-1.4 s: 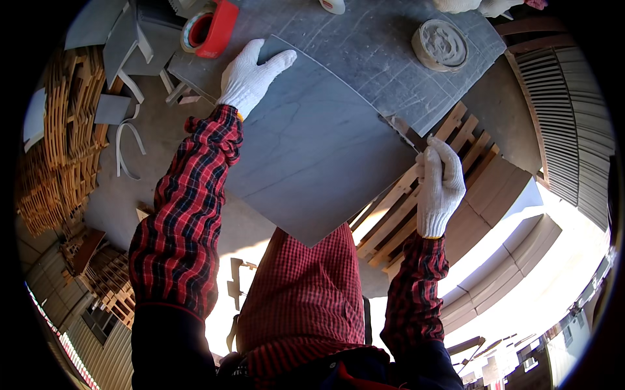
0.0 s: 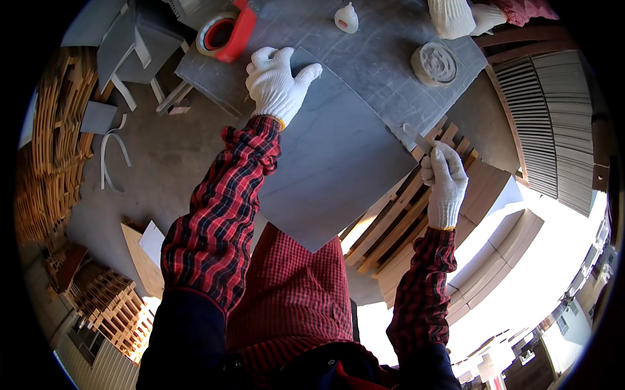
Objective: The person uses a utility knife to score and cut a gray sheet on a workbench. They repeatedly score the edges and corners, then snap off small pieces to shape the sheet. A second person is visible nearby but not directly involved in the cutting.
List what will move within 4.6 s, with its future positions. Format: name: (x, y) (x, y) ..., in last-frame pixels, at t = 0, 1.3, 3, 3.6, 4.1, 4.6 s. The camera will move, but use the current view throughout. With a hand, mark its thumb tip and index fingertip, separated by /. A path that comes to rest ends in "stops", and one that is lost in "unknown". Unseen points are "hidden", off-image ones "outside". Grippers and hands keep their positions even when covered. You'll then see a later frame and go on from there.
gray square sheet: (322, 148) (307, 139) stops
metal utility knife: (422, 141) (413, 153) (417, 155) (405, 142) (411, 142) (400, 132)
left hand: (315, 68)/(286, 48) (281, 27)/(283, 14) (390, 147)/(394, 104) (391, 150)/(400, 107) (363, 175)/(346, 127) (373, 174)/(345, 125)
right hand: (438, 149)/(433, 144) (435, 164)/(427, 158) (436, 163)/(431, 159) (420, 146)/(414, 144) (429, 149)/(424, 145) (418, 138)/(413, 135)

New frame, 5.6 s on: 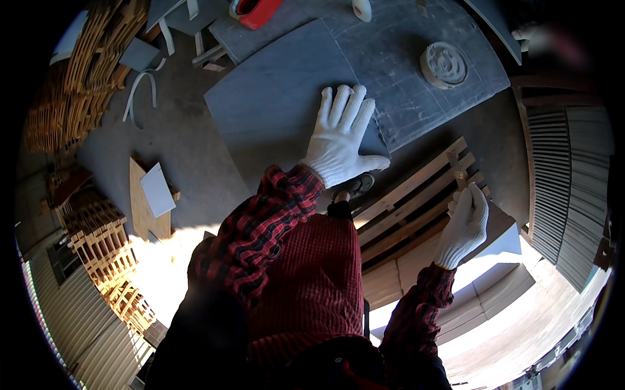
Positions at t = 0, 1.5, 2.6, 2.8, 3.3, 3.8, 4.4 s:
gray square sheet: (297, 106) (297, 106) (297, 116) (301, 131) (320, 112) stops
metal utility knife: (461, 181) (455, 166) (391, 166) (381, 210) (363, 223) (383, 186) (367, 172)
left hand: (383, 161)/(368, 98) (416, 230)/(427, 195) (241, 143)/(229, 140) (243, 148)/(226, 138) (269, 102)/(242, 78) (313, 218)/(336, 176) (316, 190)/(329, 162)
right hand: (467, 194)/(471, 186) (466, 184)/(465, 176) (381, 179)/(386, 171) (367, 220)/(368, 214) (348, 229)/(345, 221) (383, 203)/(387, 189) (372, 182)/(376, 181)

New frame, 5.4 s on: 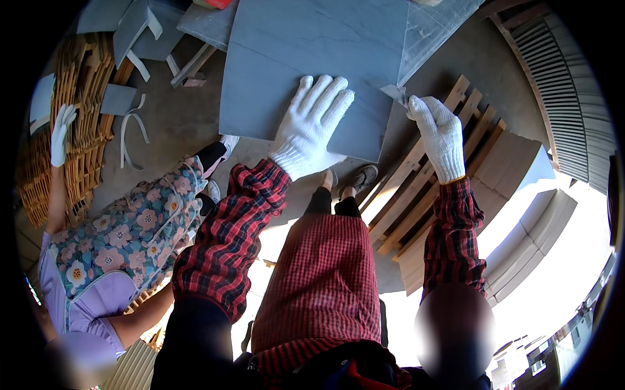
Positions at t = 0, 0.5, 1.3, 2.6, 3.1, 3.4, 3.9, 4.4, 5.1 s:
metal utility knife: (401, 97) (447, 170) (402, 138) (384, 150) (433, 185) (405, 177) (418, 120) (377, 165) (400, 83)
left hand: (343, 145)/(349, 91) (402, 188)/(412, 152) (349, 186)/(353, 137) (347, 155)/(364, 95) (380, 211)/(405, 178) (389, 178)/(372, 153) (343, 224)/(348, 202) (347, 232)/(351, 210) (378, 31)/outside
right hand: (411, 102)/(410, 108) (427, 188)/(442, 178) (412, 150)/(413, 134) (398, 164)/(393, 149) (422, 192)/(433, 183) (403, 194)/(411, 179) (427, 127)/(425, 132) (390, 165)/(394, 162) (407, 91)/(388, 102)

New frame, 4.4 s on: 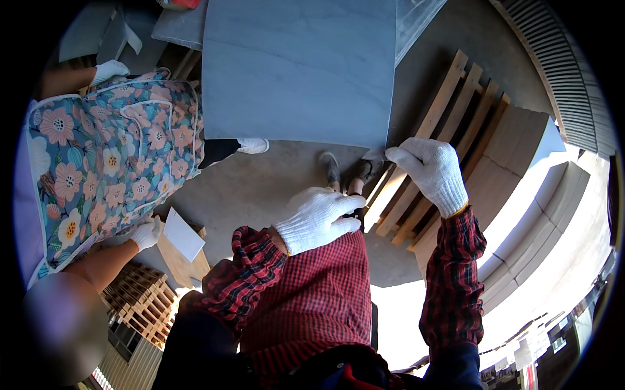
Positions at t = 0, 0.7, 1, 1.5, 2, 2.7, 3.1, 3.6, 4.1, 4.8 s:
metal utility knife: (381, 156) (394, 75) (387, 68) (380, 77) (376, 95) (373, 122) (384, 133) (382, 124) (378, 131) (393, 117)
left hand: (357, 222)/(360, 200) (364, 27)/outside (367, 23)/outside (367, 30)/outside unknown
right hand: (392, 155)/(397, 151) (401, 82)/(384, 94) (398, 71)/(380, 73) (390, 82)/(371, 83) (386, 100)/(368, 106) (382, 128)/(365, 134) (393, 139)/(378, 140) (389, 131)/(373, 132) (387, 138)/(371, 145) (401, 123)/(385, 132)

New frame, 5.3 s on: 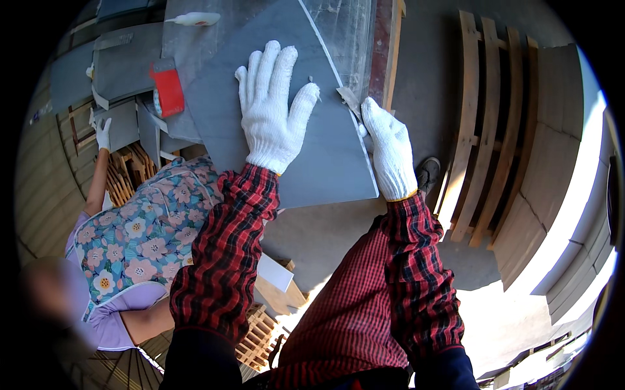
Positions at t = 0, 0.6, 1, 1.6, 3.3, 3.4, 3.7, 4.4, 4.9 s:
metal utility knife: (353, 103) (350, 133) (350, 135) (354, 150) (373, 117) (372, 117) (373, 132) (391, 177) (470, 202)
left hand: (311, 87)/(292, 51) (309, 108)/(286, 70) (304, 105)/(283, 68) unknown
right hand: (365, 105)/(352, 118) (359, 138)/(349, 148) (359, 141)/(350, 153) (362, 152)/(356, 168) (388, 120)/(372, 132) (387, 121)/(371, 131) (383, 134)/(370, 144) (401, 180)/(389, 187) (460, 215)/(459, 218)

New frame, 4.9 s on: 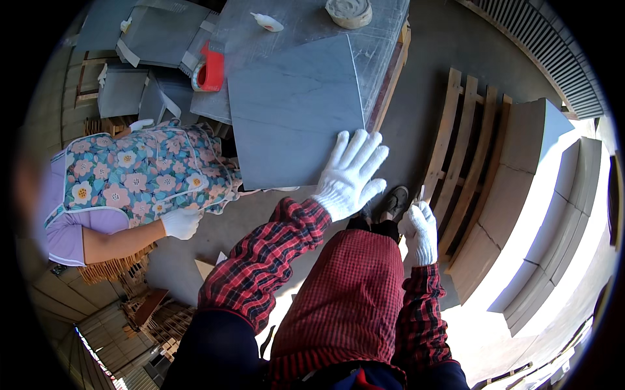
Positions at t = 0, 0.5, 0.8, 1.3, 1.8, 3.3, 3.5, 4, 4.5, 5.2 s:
gray square sheet: (296, 112) (296, 112) (296, 112) (296, 112) (296, 112) (296, 112) (282, 100) (286, 110) (305, 125) (300, 134)
metal utility knife: (421, 196) (362, 215) (355, 199) (359, 113) (354, 115) (429, 132) (379, 155) (390, 124) (389, 59) (322, 69)
left hand: (377, 182)/(379, 149) (356, 203)/(356, 199) (344, 203)/(345, 196) (307, 129)/(301, 111) (308, 125)/(303, 107) (329, 160)/(327, 141) (287, 85)/(275, 65) (282, 80)/(260, 62) (280, 135)/(248, 117) (289, 98)/(257, 78)
right hand: (411, 206)/(410, 211) (355, 234)/(366, 214) (367, 203)/(367, 198) (374, 125)/(368, 109) (369, 127)/(359, 111) (425, 147)/(414, 152) (371, 172)/(368, 172) (374, 137)/(370, 140) (393, 72)/(385, 76) (327, 66)/(331, 73)

